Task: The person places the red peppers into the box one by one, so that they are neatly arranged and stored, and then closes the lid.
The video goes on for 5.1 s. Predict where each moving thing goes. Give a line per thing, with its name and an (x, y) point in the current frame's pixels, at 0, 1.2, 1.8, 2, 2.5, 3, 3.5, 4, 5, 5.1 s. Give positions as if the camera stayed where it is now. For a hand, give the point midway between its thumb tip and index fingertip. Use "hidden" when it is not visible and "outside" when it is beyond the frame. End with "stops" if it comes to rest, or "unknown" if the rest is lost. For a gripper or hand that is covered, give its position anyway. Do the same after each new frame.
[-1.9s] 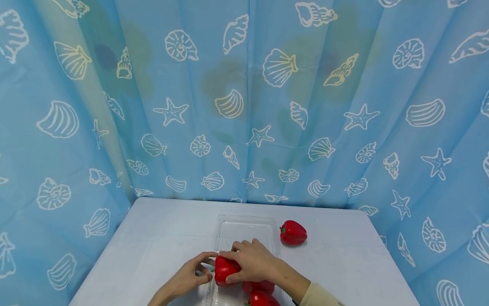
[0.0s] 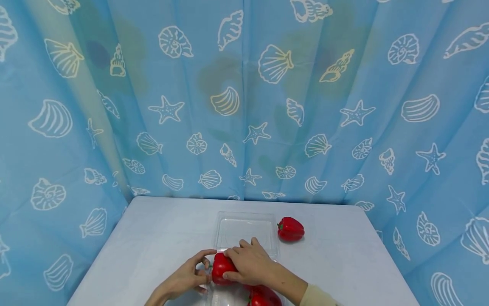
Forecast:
right hand: (230, 263) (236, 264) (235, 263) (235, 264) (236, 264) (236, 263) (238, 260) (242, 256) (249, 249) (249, 249)

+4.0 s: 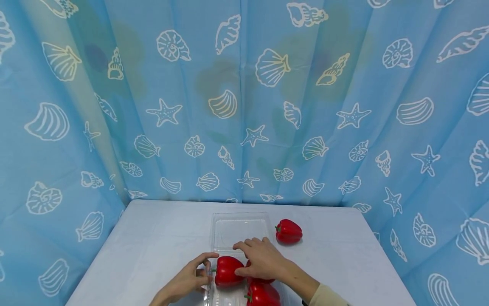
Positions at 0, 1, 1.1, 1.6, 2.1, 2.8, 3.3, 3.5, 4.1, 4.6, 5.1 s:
right hand: (240, 258) (247, 252) (247, 252) (249, 250) (250, 247) (253, 245) (256, 244) (257, 243) (259, 240) (264, 236) (268, 231)

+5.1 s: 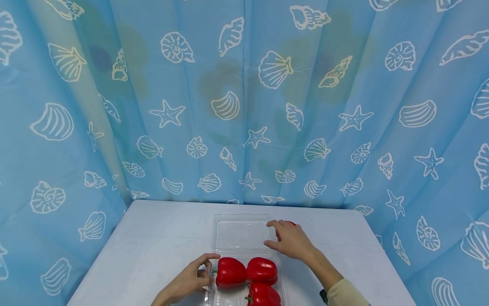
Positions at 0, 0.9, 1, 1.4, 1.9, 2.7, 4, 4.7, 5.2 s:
red bell pepper: (291, 224) (291, 224) (291, 224) (291, 224) (288, 231) (288, 234) (289, 235) (290, 232) (287, 230)
right hand: (270, 232) (276, 229) (277, 228) (280, 228) (283, 228) (289, 230) (295, 233) (295, 230) (291, 225)

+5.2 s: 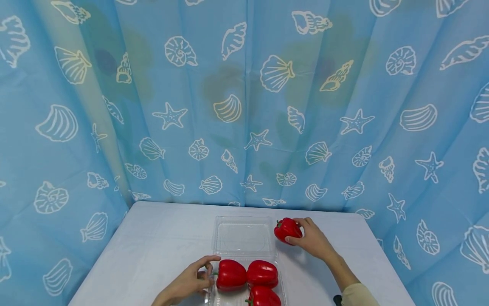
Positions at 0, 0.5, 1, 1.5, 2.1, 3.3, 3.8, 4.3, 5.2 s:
red bell pepper: (288, 231) (282, 230) (272, 236) (264, 244) (254, 256) (248, 267) (244, 273) (237, 285) (234, 295)
right hand: (292, 228) (286, 227) (277, 233) (269, 240) (260, 250) (254, 259) (250, 265) (243, 277) (239, 288)

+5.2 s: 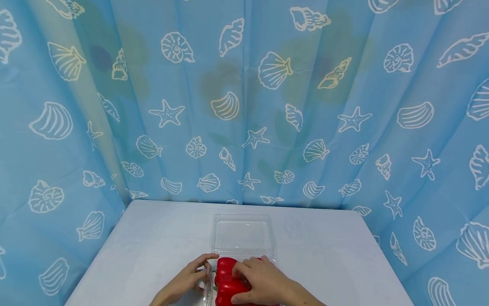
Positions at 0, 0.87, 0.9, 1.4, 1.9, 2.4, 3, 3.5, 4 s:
right hand: (238, 286) (234, 292) (233, 292) (232, 295) (232, 297) (237, 295) (250, 252) (278, 235) (278, 235)

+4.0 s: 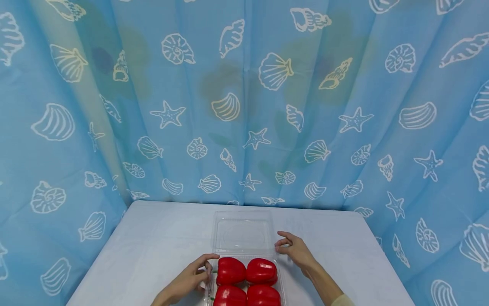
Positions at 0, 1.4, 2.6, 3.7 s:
clear plastic clamshell box: (244, 261) (245, 277) (245, 282) (245, 281)
left hand: (222, 259) (211, 253) (212, 264) (215, 281)
right hand: (279, 237) (283, 248) (289, 291) (287, 293)

